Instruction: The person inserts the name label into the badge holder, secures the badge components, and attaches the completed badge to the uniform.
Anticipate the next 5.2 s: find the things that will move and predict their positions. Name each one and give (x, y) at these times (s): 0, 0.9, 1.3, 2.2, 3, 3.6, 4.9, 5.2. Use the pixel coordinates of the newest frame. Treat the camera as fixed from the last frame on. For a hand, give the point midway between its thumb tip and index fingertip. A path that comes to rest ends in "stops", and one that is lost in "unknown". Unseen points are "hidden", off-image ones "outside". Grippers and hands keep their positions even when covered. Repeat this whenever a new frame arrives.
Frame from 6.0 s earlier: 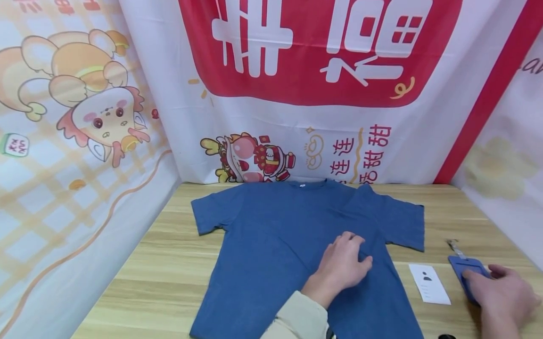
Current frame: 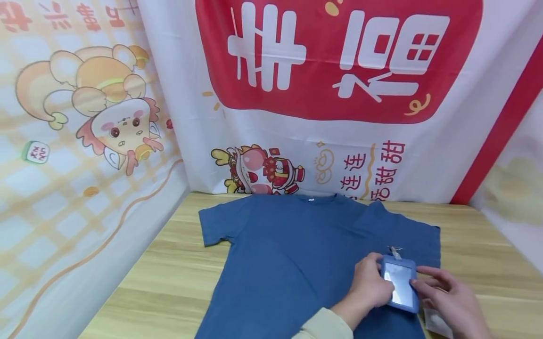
blue badge holder: (400, 284) (329, 271) (313, 270) (312, 277) (312, 280) (309, 282) (309, 289) (308, 291)
metal badge pin clip with clear strap: (396, 252) (328, 243) (313, 242) (304, 246) (300, 245) (299, 245) (299, 249) (299, 251)
right hand: (409, 272) (337, 256) (321, 256) (317, 259) (316, 261) (314, 263) (311, 269) (305, 260)

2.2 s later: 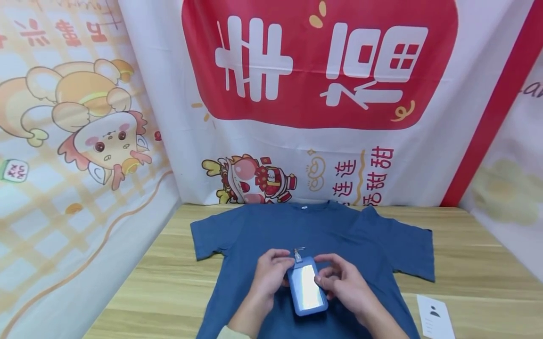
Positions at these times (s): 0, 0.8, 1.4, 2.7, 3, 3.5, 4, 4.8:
blue badge holder: (306, 286) (306, 290) (304, 292) (304, 299) (303, 301) stops
right hand: (311, 267) (311, 270) (308, 272) (305, 279) (299, 269) (292, 271) stops

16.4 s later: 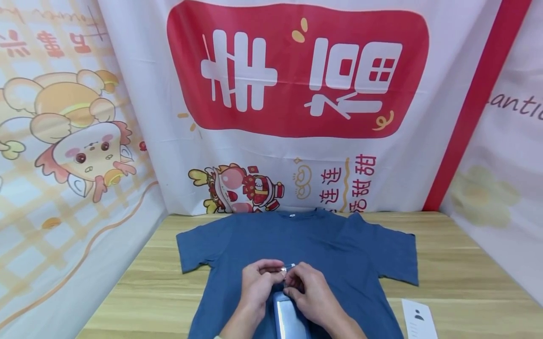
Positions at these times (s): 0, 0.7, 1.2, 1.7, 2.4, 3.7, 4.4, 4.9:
blue badge holder: (289, 318) (290, 319) (284, 306) (289, 312) (291, 310) (293, 306) (297, 303) (300, 301)
metal badge pin clip with clear strap: (284, 270) (286, 269) (277, 263) (282, 266) (282, 266) (277, 266) (266, 275) (256, 276)
left hand: (281, 267) (282, 267) (276, 259) (278, 259) (276, 257) (271, 258) (262, 262) (253, 266)
right hand: (281, 286) (281, 285) (285, 292) (281, 282) (282, 278) (286, 278) (290, 276) (293, 273)

